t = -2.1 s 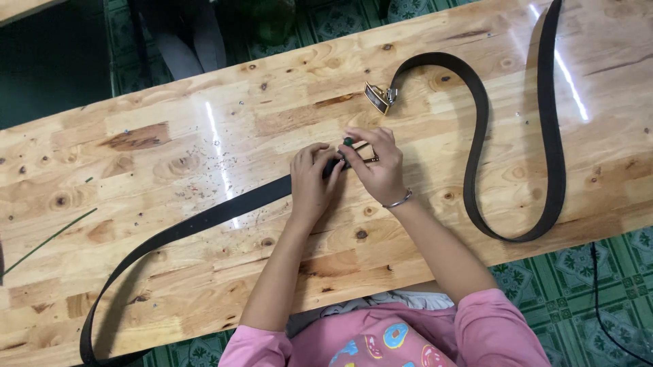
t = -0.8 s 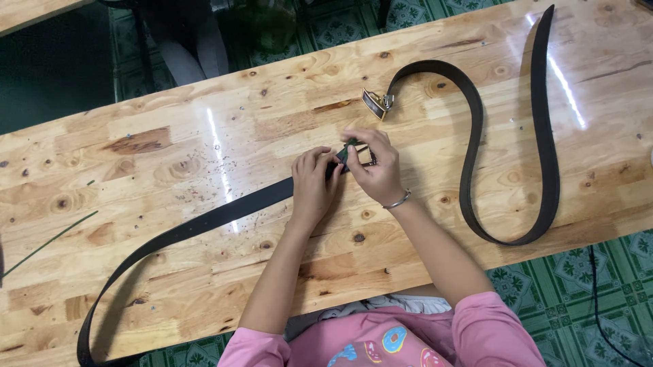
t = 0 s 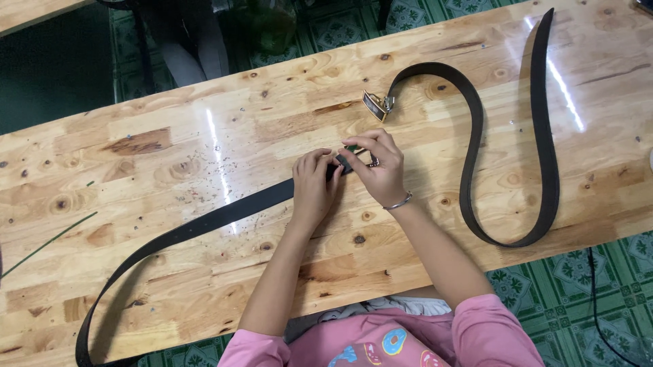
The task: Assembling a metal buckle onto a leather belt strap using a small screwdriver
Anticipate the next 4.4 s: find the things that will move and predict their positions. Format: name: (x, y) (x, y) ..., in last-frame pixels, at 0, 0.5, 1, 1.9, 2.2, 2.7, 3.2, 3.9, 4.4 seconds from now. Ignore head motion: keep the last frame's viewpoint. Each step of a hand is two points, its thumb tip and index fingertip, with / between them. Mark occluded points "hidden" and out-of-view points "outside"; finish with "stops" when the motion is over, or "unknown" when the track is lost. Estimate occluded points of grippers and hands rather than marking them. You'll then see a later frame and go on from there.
right hand: (342, 149)/(345, 142) (346, 149)/(348, 139) (346, 149)/(345, 140) (346, 146)/(346, 131) (344, 149)/(343, 136) (342, 151)/(344, 138) (350, 144)/(346, 133) (352, 141)/(353, 126) (346, 147)/(346, 132)

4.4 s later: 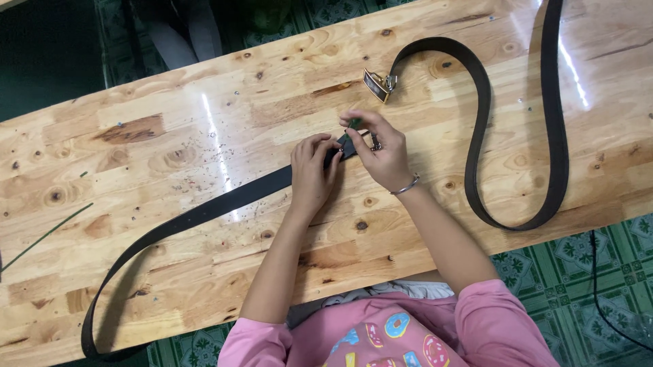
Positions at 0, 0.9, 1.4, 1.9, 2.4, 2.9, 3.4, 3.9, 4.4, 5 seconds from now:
small green screwdriver: (352, 126) (352, 130) (371, 120) (437, 183) (430, 159) (427, 145) stops
left hand: (339, 153)/(338, 149) (339, 154)/(338, 150) (341, 153)/(338, 151) (341, 153)/(334, 153) (342, 156)/(334, 156) (341, 167)/(333, 142) (330, 159)/(329, 157) (323, 154)/(322, 156) (322, 155)/(325, 152) (346, 165)/(331, 148)
right hand: (347, 129)/(346, 114) (351, 132)/(343, 117) (368, 120)/(367, 94) (386, 131)/(394, 143) (388, 114)/(379, 122) (410, 113)/(390, 105) (430, 104)/(402, 98) (418, 105)/(398, 137) (413, 108)/(400, 140) (363, 161)/(356, 137)

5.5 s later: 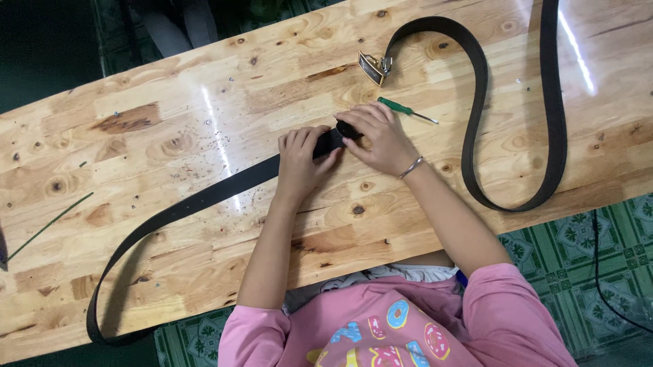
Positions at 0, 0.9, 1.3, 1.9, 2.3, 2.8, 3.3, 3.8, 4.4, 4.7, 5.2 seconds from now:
black leather belt strap: (199, 200) (199, 195) (199, 195) (205, 193) (206, 193) (205, 194) (207, 197) (205, 198) (207, 196) stops
left hand: (338, 149)/(327, 128) (343, 150)/(334, 130) (339, 146)/(332, 126) (328, 140)/(328, 125) (325, 136)/(325, 126) (339, 149)/(324, 128) (335, 141)/(321, 117) (333, 147)/(330, 123) stops
right hand: (342, 141)/(335, 117) (359, 122)/(363, 121) (350, 134)/(350, 122) (350, 136)/(352, 129) (350, 135)/(350, 127) (354, 130)/(352, 123) (352, 134)/(348, 122) (352, 135)/(350, 125) (353, 133)/(351, 125) (353, 137)/(351, 127) (354, 151)/(336, 125)

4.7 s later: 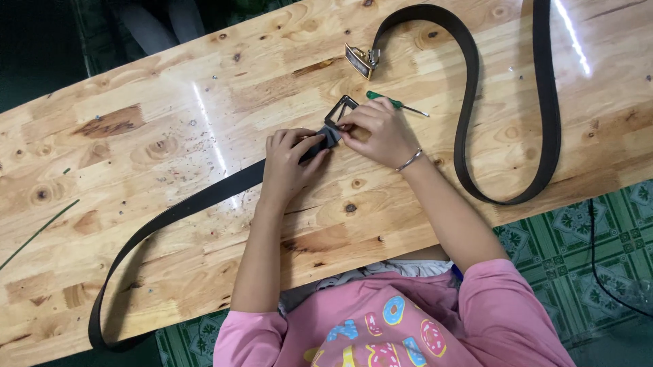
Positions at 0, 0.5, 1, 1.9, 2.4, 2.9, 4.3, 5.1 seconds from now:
black leather belt strap: (196, 202) (198, 201) (195, 202) (193, 202) (192, 203) (192, 204) (179, 211) (179, 209)
rectangular metal pin buckle: (343, 112) (345, 117) (345, 124) (346, 127) (350, 129) (350, 130) (337, 136) (335, 126)
right hand: (342, 135)/(339, 125) (344, 149)/(324, 124) (335, 148)/(332, 121) (355, 146)/(340, 115) (351, 149)/(339, 114) (345, 149)/(340, 117) (332, 149)/(333, 140) (334, 145)/(333, 139)

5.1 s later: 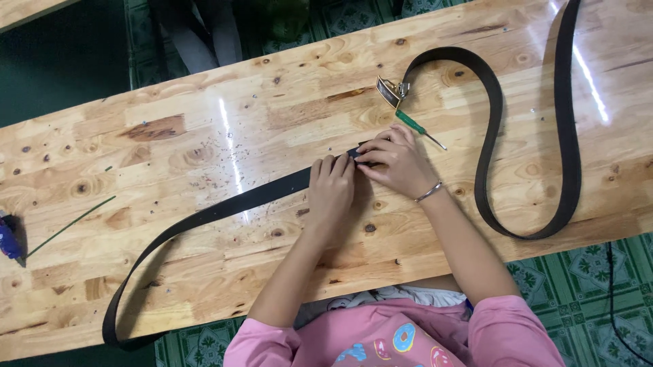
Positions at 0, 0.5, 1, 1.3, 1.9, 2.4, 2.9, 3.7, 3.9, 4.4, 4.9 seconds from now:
left hand: (349, 170)/(352, 160) (344, 181)/(351, 161) (346, 182)/(350, 165) (346, 181)/(349, 166) (343, 184)/(349, 167) (345, 180)/(349, 166) (344, 180)/(349, 165) (339, 181)/(350, 168) stops
right hand: (361, 166)/(361, 161) (359, 165)/(359, 160) (356, 167)/(355, 163) (350, 144)/(354, 141) (329, 146)/(334, 142) (354, 153)/(350, 144) (349, 154)/(346, 150) (346, 161)/(346, 159) (347, 161)/(347, 160) (349, 163)/(346, 162) (353, 163)/(348, 159)

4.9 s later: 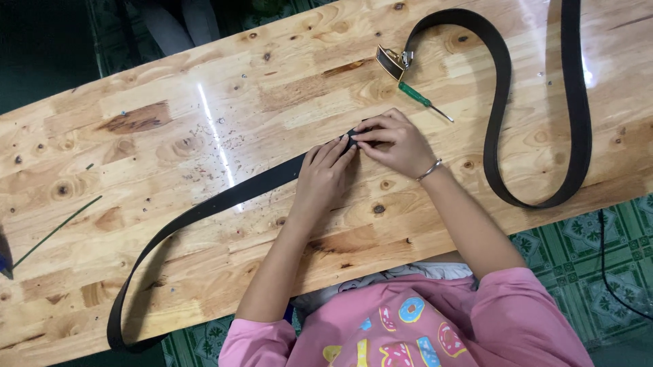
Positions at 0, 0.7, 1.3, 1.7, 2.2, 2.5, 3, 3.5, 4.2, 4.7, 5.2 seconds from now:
small green screwdriver: (425, 102) (425, 102) (415, 96) (423, 87) (377, 127) (378, 127) (377, 127) (373, 125) (365, 122) stops
right hand: (359, 143)/(354, 139) (359, 146)/(354, 145) (402, 99)/(402, 87) (418, 96)/(426, 86) (376, 133)/(377, 119) (375, 134)/(376, 119) (375, 133)/(377, 118) (360, 131)/(362, 107) (358, 124)/(353, 110) (363, 120)/(352, 102) (356, 123)/(351, 105)

